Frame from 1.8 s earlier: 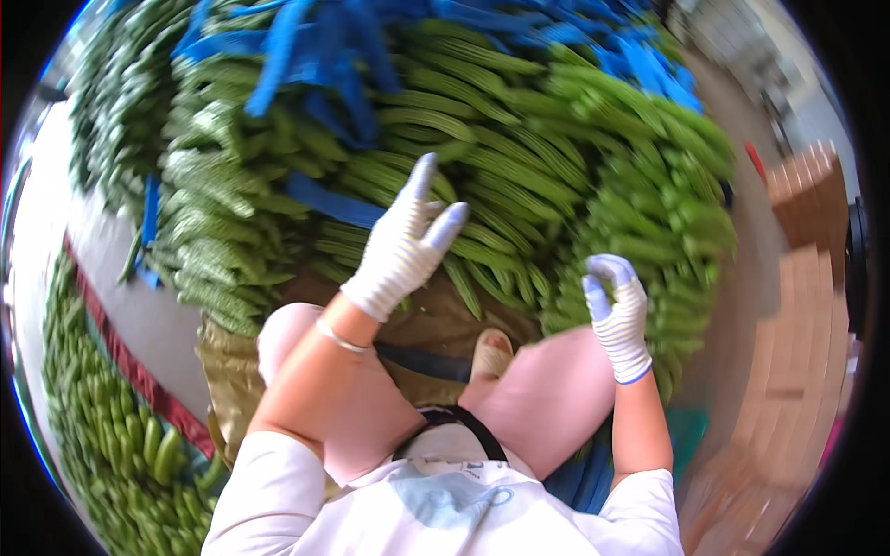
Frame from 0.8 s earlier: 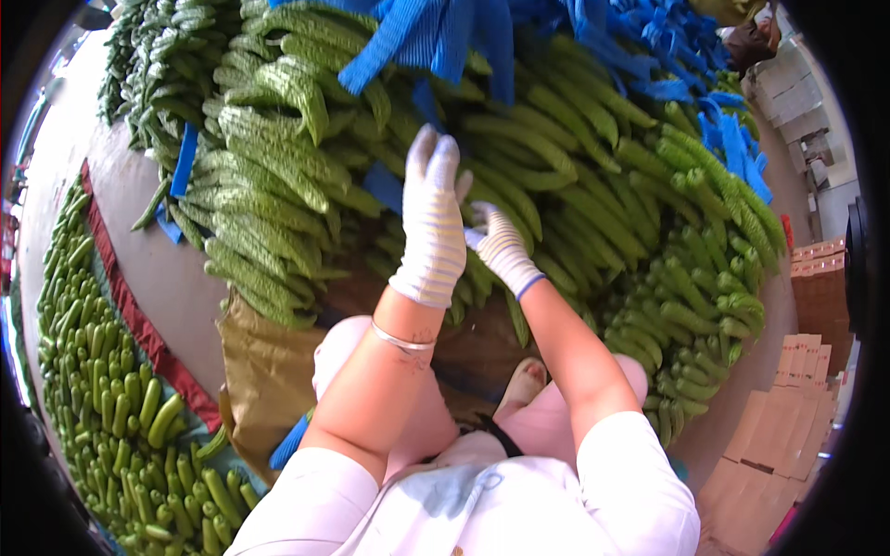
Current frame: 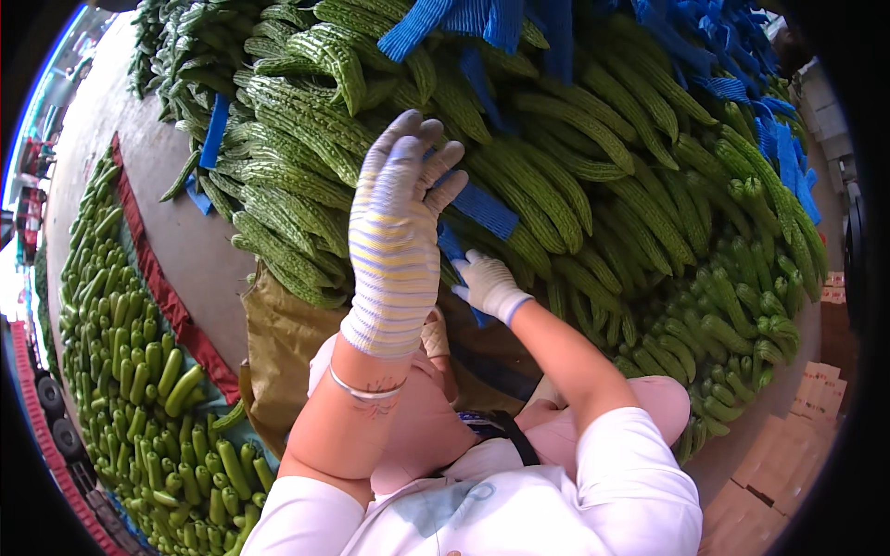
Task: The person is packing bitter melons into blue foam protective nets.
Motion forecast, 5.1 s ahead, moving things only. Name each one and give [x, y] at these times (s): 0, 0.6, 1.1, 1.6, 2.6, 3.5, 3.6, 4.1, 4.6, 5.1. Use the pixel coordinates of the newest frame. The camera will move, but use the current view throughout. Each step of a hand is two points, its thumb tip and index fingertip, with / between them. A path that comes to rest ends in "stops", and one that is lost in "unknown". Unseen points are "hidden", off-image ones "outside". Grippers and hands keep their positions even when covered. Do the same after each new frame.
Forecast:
blue foam net: [456, 261] [593, 284] [613, 277] [639, 254] [598, 270] [499, 255] [486, 267] [476, 309] [495, 326] [567, 332]
green bitter melon: hidden hidden hidden hidden hidden hidden [588, 221] [539, 195] [687, 292] [685, 392]
left hand: [400, 146]/[419, 118] [582, 276]/[584, 253] [602, 284]/[607, 264] [588, 268]/[597, 248] [603, 304]/[606, 281] [577, 214]/[559, 163] [585, 237]/[572, 186] [539, 306]/[544, 254] [572, 331]/[580, 259] [574, 367]/[617, 348]
right hand: [459, 287]/[463, 265] [607, 307]/[625, 256] [635, 272]/[634, 257] [597, 285]/[600, 272] [593, 341]/[605, 327] [566, 240]/[573, 231] [559, 232]/[587, 225] [549, 200]/[525, 207] [588, 282]/[570, 254] [641, 262]/[637, 267]

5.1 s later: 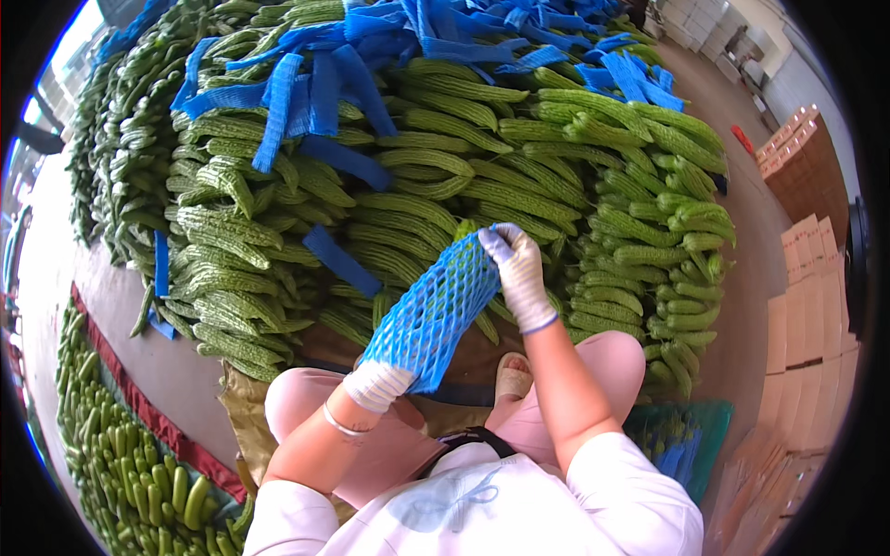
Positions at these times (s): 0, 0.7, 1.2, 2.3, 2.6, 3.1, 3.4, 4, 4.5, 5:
blue foam net: [437, 309] [660, 356] [630, 479] outside hidden hidden hidden hidden hidden hidden
blue foam net: [342, 260] [342, 260] [342, 260] [342, 260] [342, 260] [342, 260] [342, 260] [342, 260] [318, 261] [386, 315]
green bitter melon: [452, 271] [672, 353] [635, 475] outside hidden hidden hidden hidden hidden hidden
green bitter melon: hidden [384, 354] [384, 354] [384, 354] [384, 354] [384, 354] [384, 354] [433, 327] [433, 330] [432, 335]
left hand: [452, 331]/[467, 297] [446, 391]/[467, 339] [442, 320]/[453, 291] [424, 302]/[430, 287] [384, 290]/[387, 276] [349, 267]/[335, 232] [259, 285]/[269, 254] [236, 284]/[257, 251] [233, 287]/[245, 260] [396, 305]/[400, 297]
right hand: [482, 232]/[484, 239] [683, 360]/[652, 343] [623, 501]/[644, 483] outside outside [638, 372]/[641, 351] [413, 363]/[422, 339] [453, 347]/[460, 329] [326, 275]/[332, 266] [412, 314]/[402, 286]

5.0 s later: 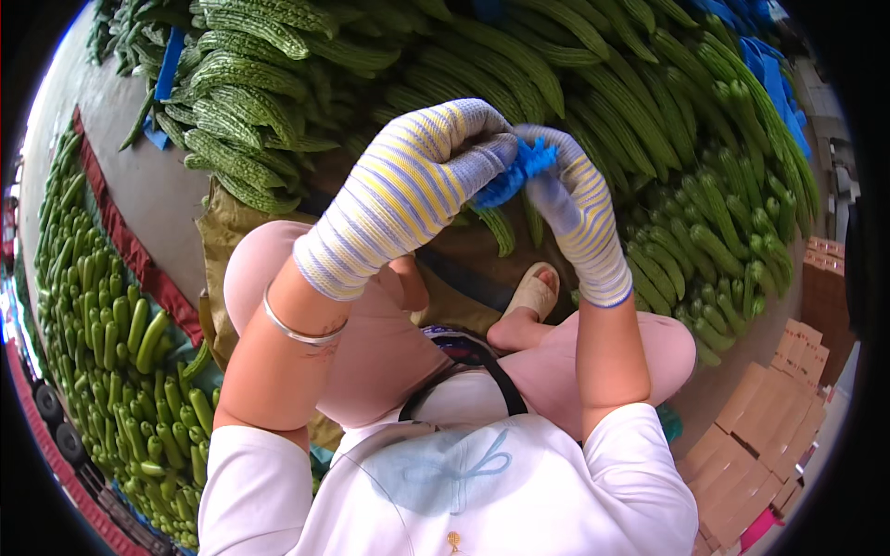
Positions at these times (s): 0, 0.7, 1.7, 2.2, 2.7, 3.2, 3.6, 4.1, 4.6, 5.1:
blue foam net: [515, 170] [524, 292] [581, 280] [468, 226] [387, 244] [451, 294] [445, 312] [447, 323] [522, 275] [661, 314]
green bitter melon: [496, 227] [496, 227] [496, 227] [496, 227] [496, 227] [460, 197] [505, 177] [519, 226] [498, 278] [643, 310]
left hand: [506, 159]/[508, 150] [549, 361]/[581, 348] [486, 219]/[510, 223] [406, 223]/[406, 200] [405, 218]/[402, 196] [504, 284]/[497, 251] [499, 296]/[501, 242] [489, 265]/[496, 231] [479, 331]/[481, 281] [461, 427]/[476, 354]
right hand: [524, 183]/[513, 135] [514, 276]/[511, 262] [466, 293]/[463, 282] [422, 336]/[418, 313] [404, 351]/[389, 352] [471, 253]/[487, 234] [495, 220]/[480, 223] [493, 287]/[493, 275] [546, 205]/[542, 207] [666, 319]/[616, 290]

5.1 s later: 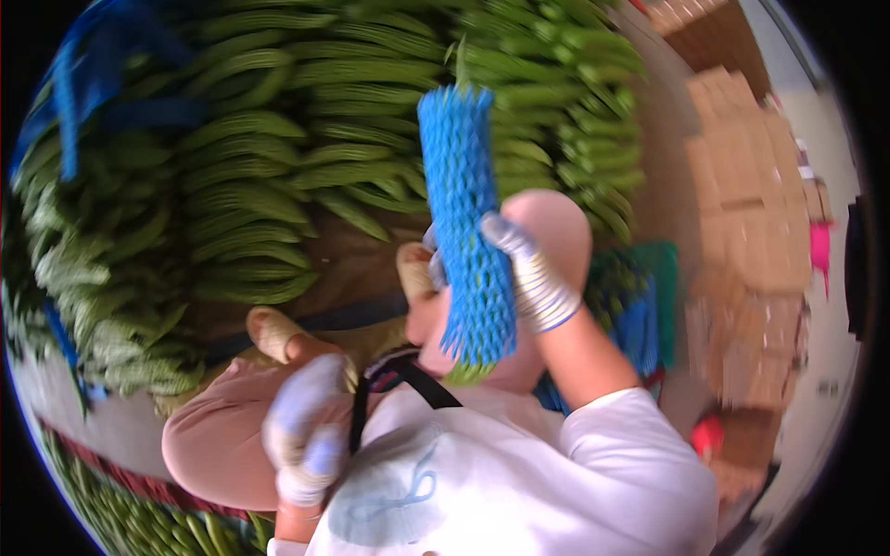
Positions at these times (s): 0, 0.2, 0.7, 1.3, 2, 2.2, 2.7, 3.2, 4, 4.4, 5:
blue foam net: [467, 222] [694, 266] [601, 384] hidden hidden hidden hidden hidden hidden hidden hidden
blue foam net: hidden hidden hidden hidden [136, 68] [161, 162] [240, 254] [306, 269] [326, 267] [360, 280] [311, 301]
blue foam net: hidden hidden hidden hidden hidden [170, 91] [256, 261] stops
green bitter melon: [466, 229] [693, 269] [600, 380] hidden hidden hidden hidden hidden hidden hidden hidden
left hand: [336, 444]/[333, 376] [234, 393]/[245, 329] [286, 362]/[295, 301] [223, 268]/[214, 220] [185, 226]/[157, 190] [197, 229]/[174, 202] [283, 271]/[293, 262] [383, 316]/[367, 266] [330, 277]/[344, 265] [333, 322]/[330, 306] [297, 266]/[325, 232]
right hand: [493, 219]/[441, 229] [688, 278]/[684, 254] [595, 388]/[615, 375] [385, 220]/[377, 170] [164, 73]/[165, 73] [204, 212]/[204, 201] [300, 256]/[287, 245] [345, 255]/[336, 250] [348, 263]/[340, 257] [346, 345]/[336, 340] [346, 402]/[339, 397]

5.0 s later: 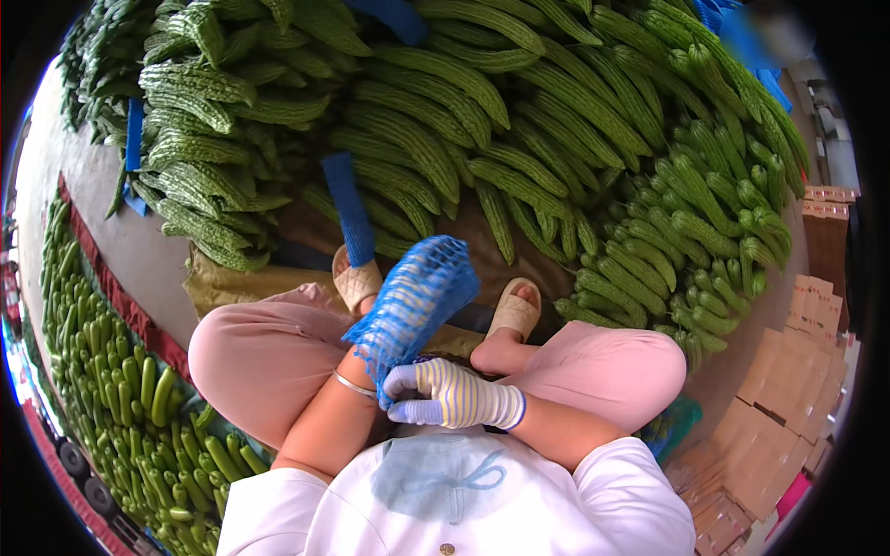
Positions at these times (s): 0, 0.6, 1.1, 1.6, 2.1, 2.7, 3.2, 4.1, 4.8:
blue foam net: [413, 306] [416, 321] [432, 329] [407, 348] [477, 300] [659, 459] hidden hidden hidden
blue foam net: [348, 208] [348, 208] [348, 208] [348, 208] [348, 208] [348, 208] [348, 208] [360, 188] [464, 247]
green bitter melon: [517, 188] [517, 189] [481, 214] [475, 283] [477, 316] [664, 465] hidden hidden hidden
left hand: [421, 269]/[462, 247] [438, 223]/[461, 246] [489, 312]/[468, 252] [445, 312]/[476, 289] [437, 385]/[444, 342] [403, 347]/[424, 290] [367, 314]/[402, 258] [298, 223]/[290, 178] [434, 294]/[435, 279]
right hand: [395, 410]/[389, 401] [547, 215]/[571, 205] [496, 238]/[473, 249] [479, 303]/[468, 300] [542, 257]/[530, 249] [662, 455]/[670, 439] [687, 382]/[700, 370] [389, 217]/[377, 208] [503, 288]/[497, 269]

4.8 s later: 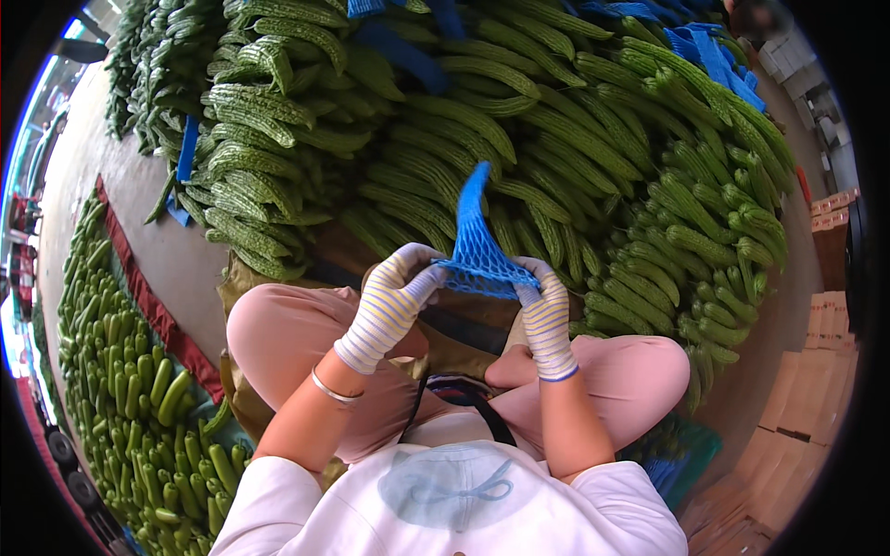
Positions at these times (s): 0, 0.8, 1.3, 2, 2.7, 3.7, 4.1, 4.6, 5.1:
blue foam net: [477, 247] [478, 280] [451, 294] [456, 332] [451, 331] [703, 440] [664, 484] hidden hidden
green bitter melon: [503, 234] [503, 234] [503, 234] [505, 247] [484, 282] [714, 435] [669, 479] hidden hidden
left hand: [450, 274]/[452, 263] [479, 290]/[485, 280] [495, 289]/[502, 262] [499, 304]/[485, 265] [480, 319]/[491, 293] [438, 305]/[453, 279] [454, 283]/[469, 257] [511, 268]/[536, 220] [486, 243]/[475, 182]
right hand: [509, 279]/[505, 265] [488, 309]/[485, 301] [437, 352]/[432, 343] [505, 285]/[523, 271] [502, 273]/[498, 276] [736, 434]/[720, 399] [664, 486]/[683, 486] [713, 374]/[723, 369] [448, 64]/[451, 40]

